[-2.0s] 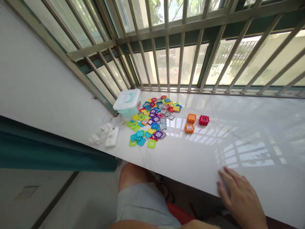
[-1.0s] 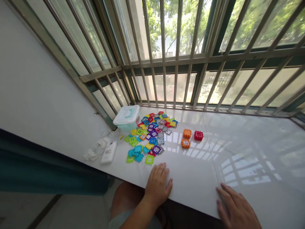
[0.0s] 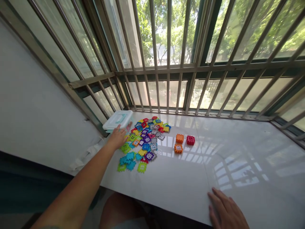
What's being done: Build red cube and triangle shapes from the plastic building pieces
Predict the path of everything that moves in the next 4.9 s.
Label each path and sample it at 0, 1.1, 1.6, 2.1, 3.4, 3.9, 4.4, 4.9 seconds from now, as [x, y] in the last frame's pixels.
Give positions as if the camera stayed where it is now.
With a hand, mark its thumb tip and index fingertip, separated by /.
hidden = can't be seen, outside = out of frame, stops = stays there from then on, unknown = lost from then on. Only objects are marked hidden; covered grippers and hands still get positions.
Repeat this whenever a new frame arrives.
right hand: [211, 208]/[209, 194] [212, 209]/[209, 194] [212, 209]/[210, 194] [212, 209]/[210, 195] [158, 155]/[158, 156] stops

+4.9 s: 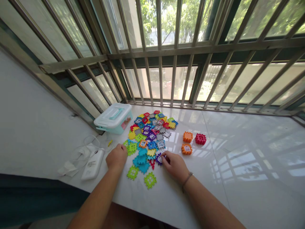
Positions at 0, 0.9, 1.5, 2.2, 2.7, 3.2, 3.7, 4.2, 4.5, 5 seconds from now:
red triangle piece: hidden hidden hidden hidden hidden hidden hidden [154, 139] [187, 151] [204, 153]
right hand: [163, 158]/[162, 159] [162, 160]/[161, 160] [162, 160]/[161, 160] [164, 157]/[162, 157] [159, 138]/[159, 139] [156, 135]/[156, 135] [154, 136]/[155, 135] [157, 140]/[156, 140] [191, 149]/[190, 149] [207, 151]/[208, 150]

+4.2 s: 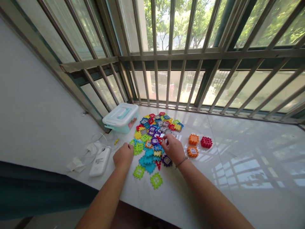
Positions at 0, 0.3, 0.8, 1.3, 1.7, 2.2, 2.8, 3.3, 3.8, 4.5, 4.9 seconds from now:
red triangle piece: [161, 140] [195, 153] [211, 157] [212, 158] [213, 158] [210, 157] stops
right hand: [164, 141]/[163, 141] [199, 152]/[197, 152] [213, 155]/[214, 153] [214, 159]/[210, 151] [208, 162]/[213, 152] [208, 161]/[211, 153] [207, 160]/[210, 153] [214, 157]/[215, 153] [187, 138]/[186, 133] [169, 128]/[169, 126] [170, 129]/[169, 126]

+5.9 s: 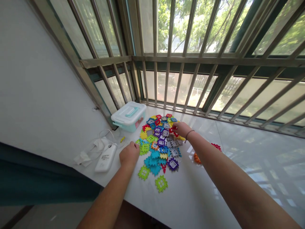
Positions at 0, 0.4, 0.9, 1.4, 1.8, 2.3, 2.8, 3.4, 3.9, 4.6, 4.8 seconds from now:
red square window piece: [173, 132] [182, 147] [210, 189] [194, 179] [192, 178] [193, 178] [193, 178] [196, 179] [196, 180] stops
red square window piece: [174, 134] [182, 149] [209, 190] [194, 180] [192, 180] [193, 179] [193, 179] [196, 180] stops
right hand: [174, 130]/[173, 130] [179, 146]/[180, 146] [213, 185]/[212, 185] [192, 186]/[193, 176] [191, 187]/[191, 175] [191, 187]/[193, 175] [191, 185]/[194, 176] [206, 178]/[200, 175] [205, 188]/[191, 172] [197, 190]/[196, 170] [200, 194]/[195, 171]

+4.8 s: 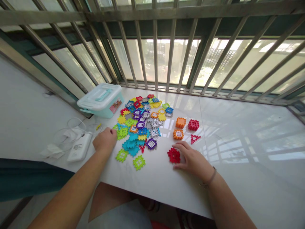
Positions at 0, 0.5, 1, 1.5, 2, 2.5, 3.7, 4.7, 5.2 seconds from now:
red square window piece: [174, 155] [175, 155] [174, 151] [174, 153] [174, 152] [188, 152] [186, 150] stops
right hand: [175, 166]/[172, 148] [174, 162]/[173, 150] [172, 158]/[173, 148] [176, 159]/[173, 148] [174, 159]/[172, 148] [187, 157]/[185, 148] [190, 155]/[187, 146] [184, 155]/[184, 140] [186, 157]/[183, 142]

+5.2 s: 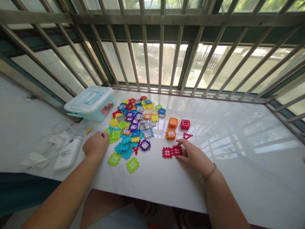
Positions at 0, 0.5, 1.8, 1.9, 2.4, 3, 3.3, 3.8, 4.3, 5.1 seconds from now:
red square window piece: [177, 151] [178, 150] [187, 139] [188, 134] [185, 122] stops
right hand: [179, 156]/[176, 142] [179, 154]/[175, 143] [182, 142]/[187, 133] [184, 135]/[190, 127] [181, 123]/[189, 116] stops

